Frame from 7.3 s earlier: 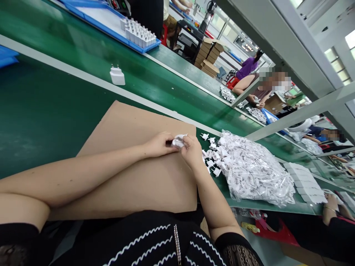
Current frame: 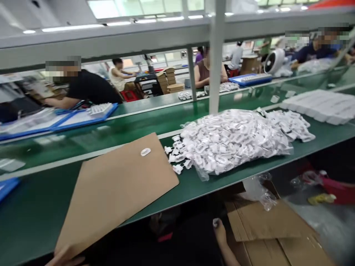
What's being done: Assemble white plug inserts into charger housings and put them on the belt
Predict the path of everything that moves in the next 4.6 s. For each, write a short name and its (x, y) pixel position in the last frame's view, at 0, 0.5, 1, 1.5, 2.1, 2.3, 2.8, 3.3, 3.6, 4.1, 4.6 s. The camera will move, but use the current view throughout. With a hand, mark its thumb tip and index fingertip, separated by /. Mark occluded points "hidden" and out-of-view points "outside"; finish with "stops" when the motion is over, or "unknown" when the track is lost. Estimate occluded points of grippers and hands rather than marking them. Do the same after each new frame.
brown cardboard sheet: hidden (91, 202) (106, 190) (110, 187) stops
white plug insert: (216, 222) (184, 222) (126, 190) (105, 156) (124, 159) (124, 157) (118, 159) (118, 158) (113, 161) (108, 162) (112, 163)
right hand: (211, 216)/(215, 219) (177, 230)/(187, 204) (109, 208)/(140, 181) (96, 168)/(114, 154) (117, 166)/(132, 158) (119, 163)/(132, 157) (130, 158)/(116, 154) (119, 159)/(123, 155) (114, 163)/(117, 160) (112, 167)/(112, 162) (110, 167)/(121, 165)

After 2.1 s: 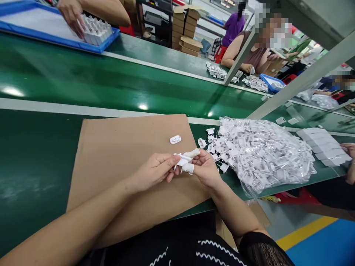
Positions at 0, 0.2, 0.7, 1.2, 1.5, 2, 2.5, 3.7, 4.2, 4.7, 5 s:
white plug insert: (183, 160) (184, 159) (183, 162) (180, 159) (177, 164) (175, 167) (175, 167) (175, 168) (172, 169) (172, 172) (171, 174)
left hand: (181, 156)/(176, 174) (180, 158)/(181, 172) (175, 157)/(189, 151) (177, 163)/(183, 149) (186, 165)/(176, 166) (184, 167)/(179, 168) (184, 168)/(180, 172) (168, 164)/(183, 166) (183, 170)/(179, 172) (173, 170)/(182, 173) (172, 167)/(178, 178)
right hand: (180, 172)/(187, 158) (184, 168)/(188, 156) (193, 162)/(189, 161) (186, 164)/(185, 156) (181, 170)/(184, 166) (180, 175)/(185, 171) (179, 175)/(187, 171) (179, 176)/(185, 171) (176, 181)/(185, 175) (174, 182)/(184, 176) (172, 179)/(179, 180)

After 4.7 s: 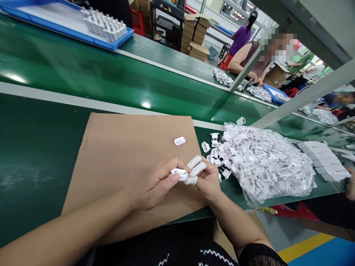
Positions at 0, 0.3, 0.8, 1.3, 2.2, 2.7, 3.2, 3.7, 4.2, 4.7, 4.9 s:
white plug insert: (179, 174) (178, 176) (178, 176) (196, 172) (217, 164) (205, 173) (234, 164) (248, 158) (199, 167) (172, 168) (176, 164)
white charger housing: (241, 121) (241, 121) (241, 121) (241, 121) (241, 121) (241, 121) (241, 121) (221, 122) (188, 175) (158, 172) (162, 174)
left hand: (180, 172)/(189, 176) (180, 169)/(184, 181) (180, 172)/(188, 178) (186, 159)/(178, 169) (173, 141)/(172, 148) (181, 154)/(182, 152) (193, 126)/(189, 114) (196, 118)/(194, 109) (176, 167)/(176, 146) (176, 170)/(170, 151) (176, 172)/(178, 153)
right hand: (181, 184)/(190, 179) (178, 182)/(185, 183) (179, 181)/(186, 182) (179, 175)/(187, 164) (202, 149)/(198, 148) (194, 165)/(190, 162) (201, 151)/(200, 147) (211, 148)/(210, 143) (188, 156)/(188, 151) (177, 162)/(180, 155) (182, 157)/(185, 152)

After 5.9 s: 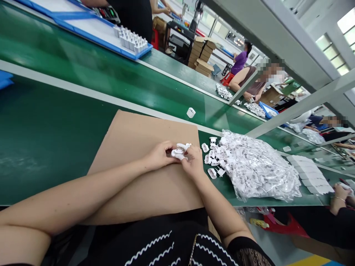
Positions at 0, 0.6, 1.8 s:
white plug insert: (176, 153) hidden (149, 93)
white plug insert: hidden (188, 149) (182, 154)
white charger housing: (174, 154) hidden (149, 99)
white charger housing: (191, 113) (191, 113) (183, 152)
right hand: (181, 156)/(179, 149) (190, 156)/(188, 145) (186, 154)/(181, 148)

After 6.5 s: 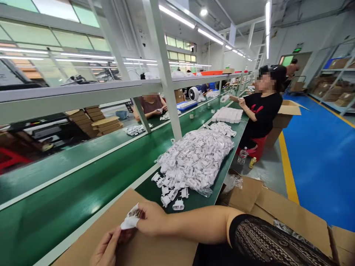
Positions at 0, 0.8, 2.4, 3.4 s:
white plug insert: (127, 224) (126, 225) (124, 227) (132, 238)
right hand: (128, 224)/(128, 217) (131, 227)/(130, 219) (129, 229)/(127, 220) (137, 241)/(127, 237)

